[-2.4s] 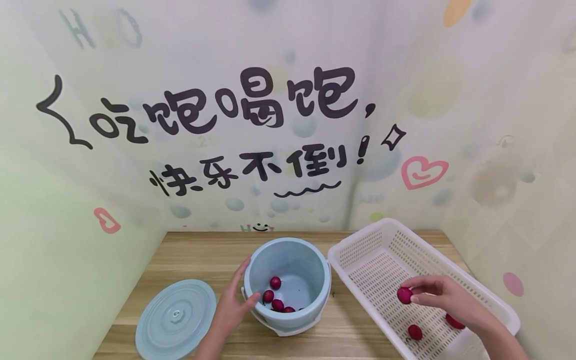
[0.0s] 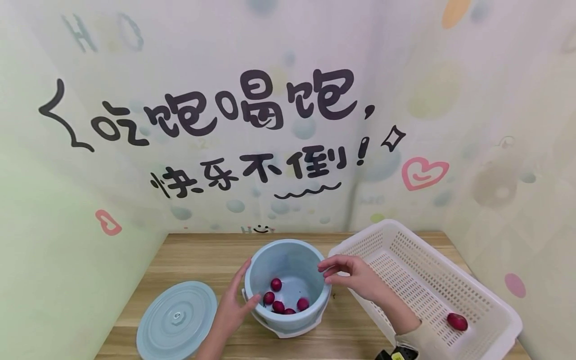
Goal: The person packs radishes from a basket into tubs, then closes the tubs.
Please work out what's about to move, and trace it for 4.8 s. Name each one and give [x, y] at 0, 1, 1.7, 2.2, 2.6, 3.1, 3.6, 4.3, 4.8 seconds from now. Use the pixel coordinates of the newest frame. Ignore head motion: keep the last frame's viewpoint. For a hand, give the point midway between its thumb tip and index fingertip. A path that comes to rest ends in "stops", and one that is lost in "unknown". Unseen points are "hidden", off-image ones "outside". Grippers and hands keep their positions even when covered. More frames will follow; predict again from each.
red radish: [416, 334] [416, 334] [416, 334] [416, 334] [416, 334] [416, 333] [409, 326] [397, 302] [387, 281]
right hand: [321, 272] [348, 274] [378, 280] [390, 288] [400, 316] [414, 328] [408, 322] [397, 299] [386, 278]

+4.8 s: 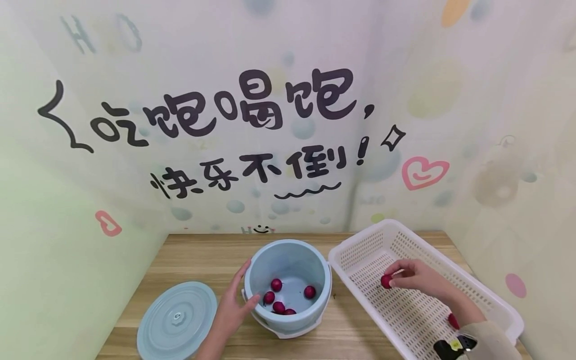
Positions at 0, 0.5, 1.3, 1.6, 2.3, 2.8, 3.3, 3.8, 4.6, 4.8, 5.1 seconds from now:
red radish: [387, 281] [366, 264] [329, 264] [323, 267] [311, 304] stops
large red radish: [455, 322] [455, 322] [455, 322] [455, 322] [455, 322] [455, 322] [455, 322] [455, 322] [455, 322] [455, 322] [441, 320]
right hand: [386, 278] [366, 263] [328, 261] [323, 264] [331, 267] [362, 270] [397, 279] [426, 291] [434, 299] [434, 303] [434, 318]

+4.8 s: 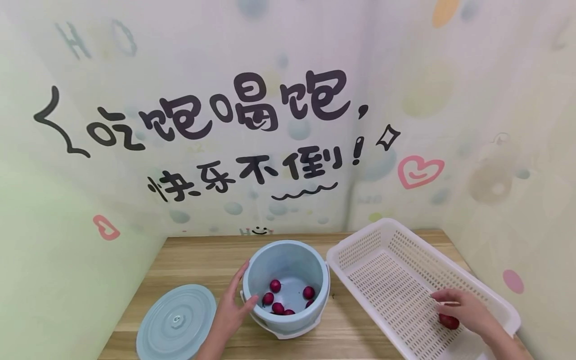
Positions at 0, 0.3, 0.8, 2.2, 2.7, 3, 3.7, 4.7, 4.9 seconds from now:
large red radish: [449, 320] [436, 318] [428, 314] [411, 293] [370, 277] [351, 271] [324, 271] [283, 294] [283, 294]
right hand: [432, 301] [432, 316] [425, 313] [412, 293] [371, 277] [350, 271] [322, 269] [297, 275] [284, 279]

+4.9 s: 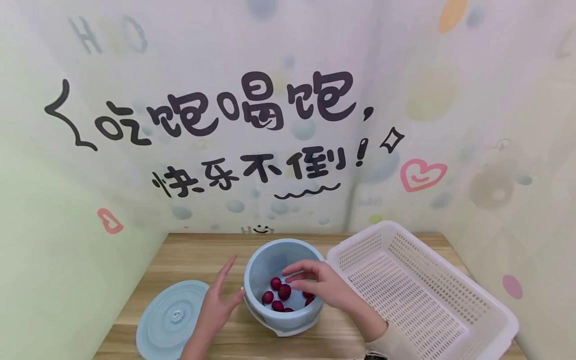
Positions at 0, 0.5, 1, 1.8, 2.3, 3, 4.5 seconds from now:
round light blue lid: [176, 319] [176, 319] [176, 319] [176, 319] [177, 319] [180, 318] [184, 277]
left hand: [240, 271] [211, 280] [186, 291] [161, 302] [153, 309] [150, 313] [137, 277]
right hand: [286, 277] [254, 290] [227, 303] [206, 325] [216, 316] [209, 327] [229, 281]

